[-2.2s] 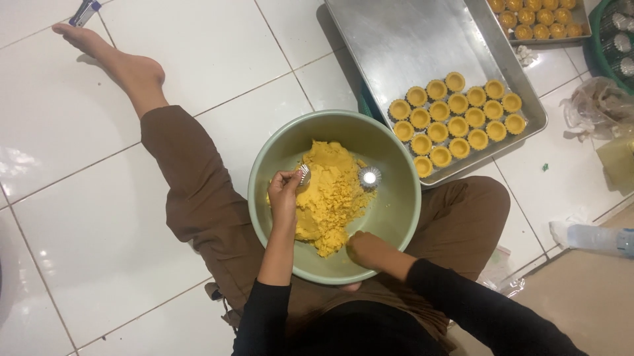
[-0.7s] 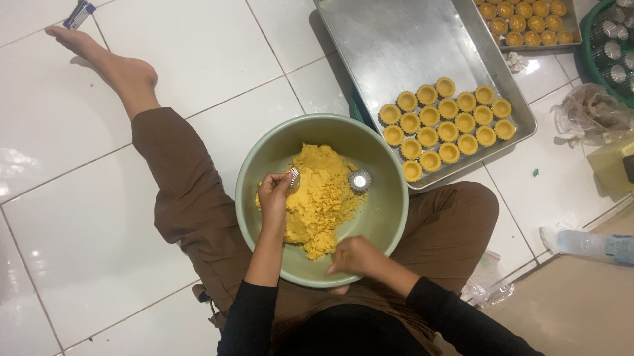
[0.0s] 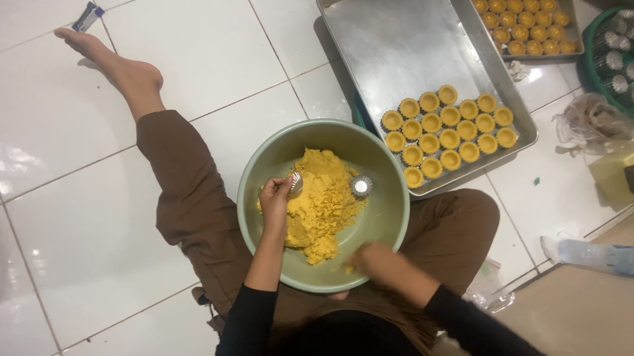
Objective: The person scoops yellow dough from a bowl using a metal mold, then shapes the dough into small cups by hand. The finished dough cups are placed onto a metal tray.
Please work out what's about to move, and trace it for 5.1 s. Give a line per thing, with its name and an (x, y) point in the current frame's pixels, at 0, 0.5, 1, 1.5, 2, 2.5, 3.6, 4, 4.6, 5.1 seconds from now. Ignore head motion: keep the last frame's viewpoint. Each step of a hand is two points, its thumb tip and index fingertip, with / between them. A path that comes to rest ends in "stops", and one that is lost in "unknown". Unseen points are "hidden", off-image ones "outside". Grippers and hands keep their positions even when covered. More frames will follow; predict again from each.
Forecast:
fluted metal tart mold: (294, 184) (297, 187) (285, 194) (286, 194) hidden hidden (325, 212) (328, 214) stops
piece of yellow dough: (348, 269) hidden hidden hidden hidden hidden (325, 210) (328, 212) (329, 215) (330, 217)
left hand: (292, 178)/(291, 181) (287, 176)/(290, 180) (275, 182)/(283, 179) (270, 177)/(286, 180) (315, 198)/(337, 200) (290, 185)/(326, 185) (334, 209)/(327, 197) (329, 211)/(322, 204) (327, 219)/(320, 210) (330, 217)/(319, 213)
right hand: (354, 268)/(358, 268) (323, 277)/(341, 286) (339, 272)/(335, 268) (336, 273)/(351, 275) (310, 229)/(309, 198) (307, 195)/(293, 174) (333, 213)/(332, 206) (331, 220)/(332, 205) stops

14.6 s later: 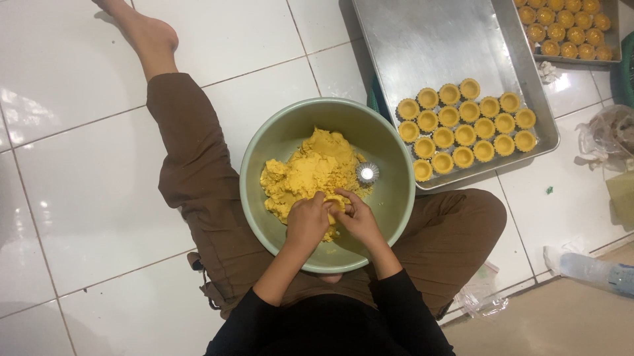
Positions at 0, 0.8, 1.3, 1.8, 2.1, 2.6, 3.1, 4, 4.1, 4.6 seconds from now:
fluted metal tart mold: (334, 207) (334, 206) (325, 205) (317, 203) (311, 202) (315, 202) stops
piece of yellow dough: (334, 207) (334, 206) (325, 205) (317, 203) (311, 202) (315, 202) stops
left hand: (326, 206)/(323, 202) (328, 205)/(324, 202) (301, 193)/(311, 188) (315, 201)/(318, 194) (318, 200)/(324, 194) (316, 201)/(321, 192) (324, 204)/(330, 198) (324, 193)/(327, 184) stops
right hand: (334, 209)/(337, 193) (335, 214)/(336, 191) (289, 235)/(282, 203) (289, 227)/(288, 204) (314, 195)/(314, 185) (327, 190)/(327, 170) (289, 247)/(290, 213) (296, 243)/(291, 207) (329, 185)/(330, 167) (308, 209)/(306, 193)

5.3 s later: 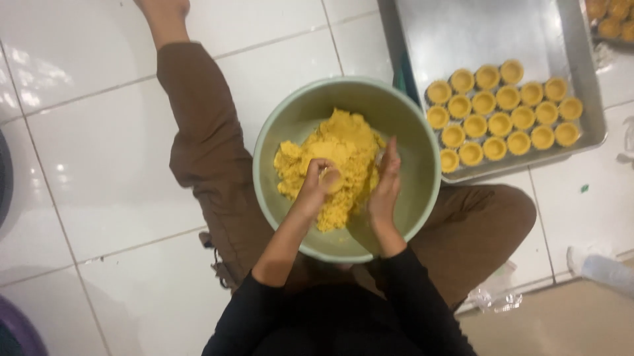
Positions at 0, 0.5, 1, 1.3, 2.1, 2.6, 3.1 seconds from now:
fluted metal tart mold: (330, 180) (338, 185) (346, 191) (356, 184) (366, 192) (370, 200) (378, 202)
piece of yellow dough: (330, 180) (338, 185) (346, 191) (356, 184) (366, 192) (370, 200) (378, 202)
left hand: (335, 170)/(334, 168) (343, 163)/(349, 176) (342, 164)/(355, 162) (353, 159)/(364, 161) (356, 158)/(372, 167) (364, 167)/(378, 174) (373, 160)/(391, 161)
right hand: (401, 162)/(396, 138) (329, 183)/(324, 156) (347, 167)/(324, 153) (396, 171)/(369, 134) (390, 184)/(361, 142) (344, 196)/(373, 132) (420, 213)/(350, 152)

